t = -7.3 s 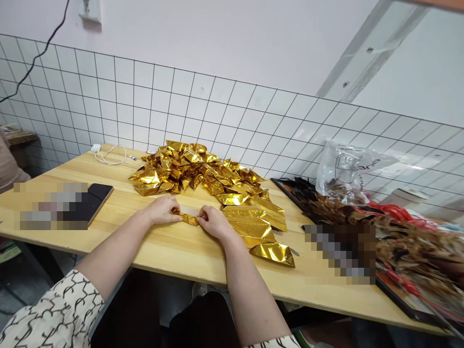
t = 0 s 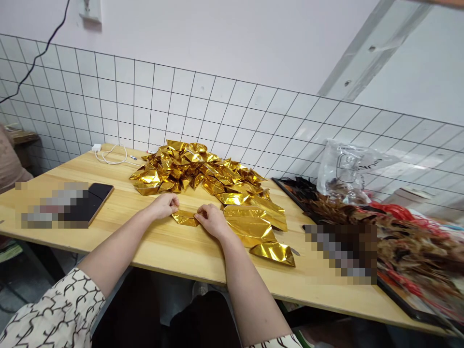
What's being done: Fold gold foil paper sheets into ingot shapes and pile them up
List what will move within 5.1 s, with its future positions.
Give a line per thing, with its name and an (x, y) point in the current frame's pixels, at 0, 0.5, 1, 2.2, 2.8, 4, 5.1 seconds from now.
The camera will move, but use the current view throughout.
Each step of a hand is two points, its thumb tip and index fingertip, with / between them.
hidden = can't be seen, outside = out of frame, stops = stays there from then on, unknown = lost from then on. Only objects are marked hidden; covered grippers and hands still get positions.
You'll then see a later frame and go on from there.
gold foil piece folded into an ingot: (185, 217) (186, 214) (188, 212) (188, 211) (190, 208) (188, 212) (190, 206)
left hand: (176, 210)/(177, 208) (176, 205)/(178, 205) (178, 209)/(174, 212) (183, 210)/(179, 213) (179, 207)/(177, 210) (187, 212)/(187, 217) (178, 204)/(180, 207)
right hand: (195, 215)/(196, 215) (195, 211)/(198, 215) (195, 205)/(203, 210) (193, 204)/(197, 211) (199, 203)/(202, 207) (186, 210)/(191, 215) (199, 201)/(203, 205)

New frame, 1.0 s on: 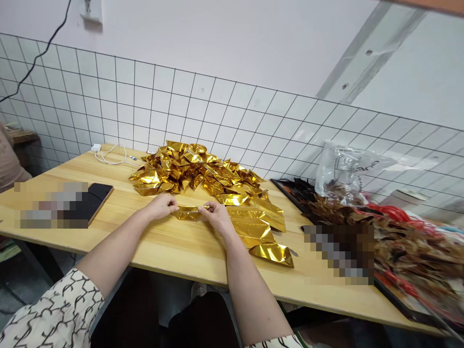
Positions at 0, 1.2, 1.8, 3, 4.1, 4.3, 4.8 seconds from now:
gold foil piece folded into an ingot: (188, 213) (188, 212) (189, 209) (188, 212) (189, 207) stops
left hand: (178, 209)/(173, 212) (183, 210)/(179, 214) (179, 207)/(176, 211) (186, 212)/(186, 217) (177, 204)/(179, 207) stops
right hand: (194, 206)/(202, 211) (192, 205)/(196, 212) (198, 204)/(202, 207) (185, 210)/(190, 215) (198, 202)/(202, 205) (201, 200)/(202, 204) (205, 196)/(202, 204)

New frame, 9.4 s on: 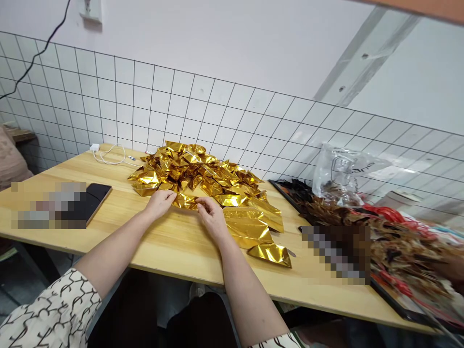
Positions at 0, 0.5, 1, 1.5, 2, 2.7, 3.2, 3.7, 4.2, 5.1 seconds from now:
gold foil piece folded into an ingot: (186, 201) (202, 184) (198, 187) stops
left hand: (176, 194)/(173, 204) (176, 191)/(177, 197) (179, 197)/(177, 205) (178, 200)/(178, 205) (178, 201)/(178, 206) (178, 202)/(178, 207) (179, 207)/(179, 213) (187, 218)/(190, 219) (188, 229)/(194, 226) (175, 211)/(178, 211)
right hand: (197, 204)/(192, 203) (197, 202)/(201, 187) (191, 210)/(187, 210) (192, 212)/(187, 215) (192, 213)/(187, 216) (191, 214)/(186, 217) (188, 216)/(182, 220) (189, 219)/(183, 221) (193, 220)/(186, 221) (179, 222)/(178, 221)

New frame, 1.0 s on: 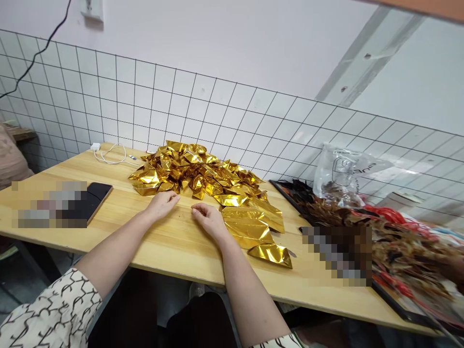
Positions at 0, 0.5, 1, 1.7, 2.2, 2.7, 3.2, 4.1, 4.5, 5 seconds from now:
left hand: (179, 196)/(178, 204) (179, 200)/(178, 205) (179, 201)/(178, 206) (178, 202)/(178, 206) (180, 207)/(179, 212) (187, 218)/(190, 219) (188, 229)/(194, 226) (175, 211)/(178, 211) (173, 206)/(173, 208) (175, 209)/(176, 212)
right hand: (191, 210)/(187, 210) (193, 212)/(188, 215) (192, 213)/(187, 216) (192, 214)/(187, 217) (188, 216)/(183, 219) (190, 218)/(184, 221) (194, 220)/(187, 221) (180, 222)/(178, 221) (177, 227)/(175, 225) (186, 217)/(182, 217)

